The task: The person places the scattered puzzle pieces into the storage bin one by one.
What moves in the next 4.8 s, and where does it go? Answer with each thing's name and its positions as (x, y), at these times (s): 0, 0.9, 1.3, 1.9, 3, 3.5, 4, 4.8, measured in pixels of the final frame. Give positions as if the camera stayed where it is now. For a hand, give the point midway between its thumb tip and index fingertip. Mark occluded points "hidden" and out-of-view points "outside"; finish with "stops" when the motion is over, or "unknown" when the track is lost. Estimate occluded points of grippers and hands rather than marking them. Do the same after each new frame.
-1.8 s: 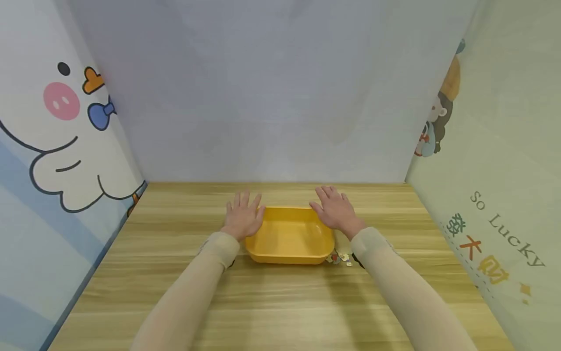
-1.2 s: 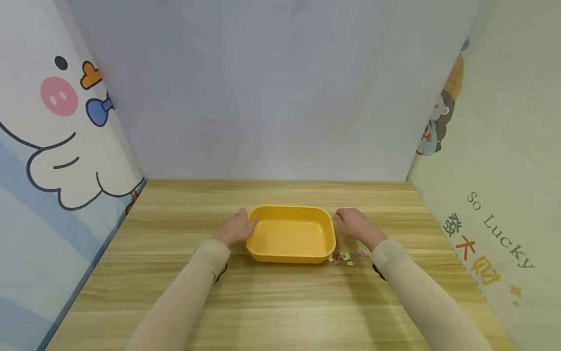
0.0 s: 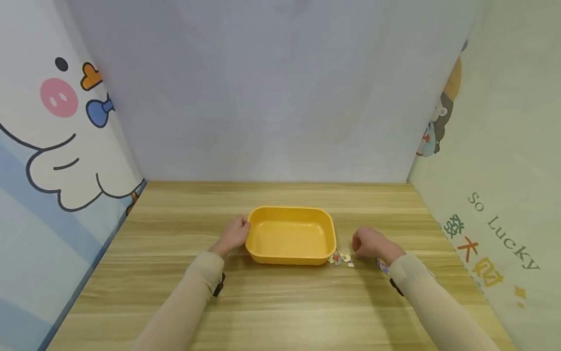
small blue-green puzzle piece: (353, 254) (346, 250) (346, 237) (327, 213) (280, 219) (267, 221) (260, 225) (260, 226)
right hand: (347, 249) (341, 244) (338, 231) (321, 209) (277, 214) (265, 217) (259, 219) (256, 219)

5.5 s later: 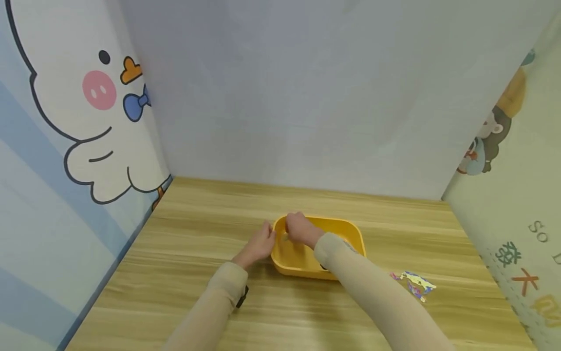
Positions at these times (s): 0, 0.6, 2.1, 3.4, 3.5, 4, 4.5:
pink-purple puzzle piece: (395, 277) (395, 277) (395, 277) (392, 273) (391, 273) (381, 263) (379, 254)
right hand: (284, 230) (305, 220) (382, 258) (384, 265) (382, 263) (374, 256) (372, 250)

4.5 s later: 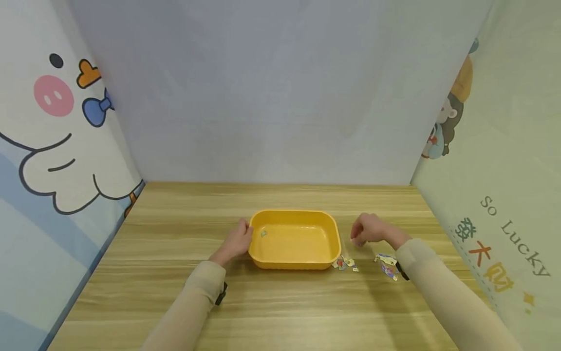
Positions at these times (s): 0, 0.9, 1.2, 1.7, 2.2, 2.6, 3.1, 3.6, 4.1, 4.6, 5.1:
pink-purple puzzle piece: (353, 241) (339, 223) (328, 215) (308, 215) (294, 220) (284, 224) (278, 230) (272, 233) stops
right hand: (346, 237) (332, 220) (320, 212) (302, 213) (288, 218) (279, 223) (273, 227) (267, 229) (267, 230) (271, 225) (292, 208)

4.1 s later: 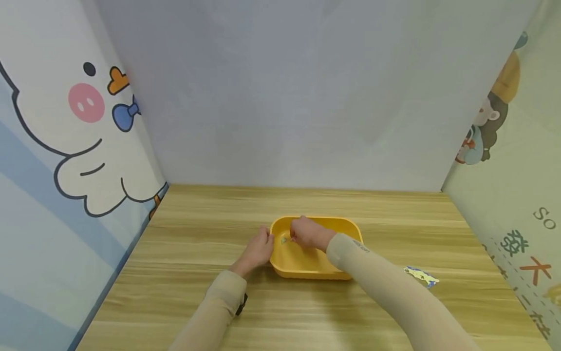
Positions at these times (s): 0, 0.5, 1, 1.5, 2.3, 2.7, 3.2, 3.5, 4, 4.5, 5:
long pale yellow puzzle piece: (377, 276) (377, 276) (377, 276) (377, 276) (377, 276) (377, 276) (375, 276) (376, 276) (374, 270) (378, 257) (382, 242)
right hand: (288, 236) (292, 231) (314, 214) (354, 214) (367, 245) (368, 258) (370, 269) (370, 269) (371, 265) (374, 254) (372, 234)

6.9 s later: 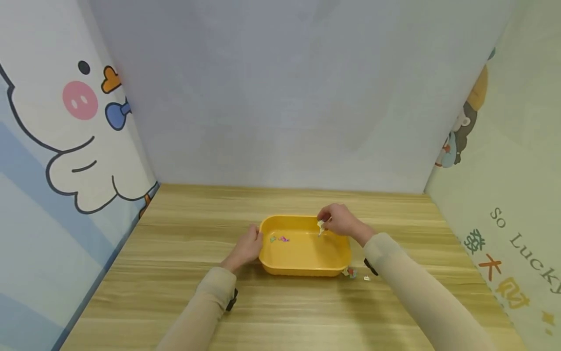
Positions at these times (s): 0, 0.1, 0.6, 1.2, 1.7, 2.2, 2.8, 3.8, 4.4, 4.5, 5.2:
long pale yellow puzzle piece: (321, 227) (317, 228) (307, 237) (297, 240) stops
right hand: (315, 220) (311, 221) (301, 228) (293, 232) (291, 231) (290, 234) (300, 228) (338, 229) (359, 263) (360, 268) (360, 273)

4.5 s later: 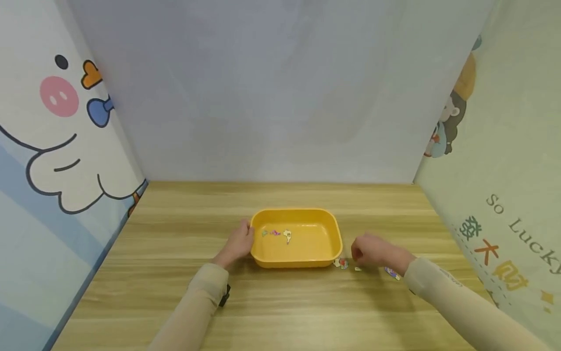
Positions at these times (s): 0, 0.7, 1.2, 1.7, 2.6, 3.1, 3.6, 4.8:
tiny cream puzzle piece: (358, 269) (357, 268) (356, 267) (354, 249) (347, 234) (331, 225) (315, 224) (297, 234)
right hand: (349, 257) (350, 262) (349, 260) (347, 244) (340, 231) (325, 223) (309, 221) (292, 229)

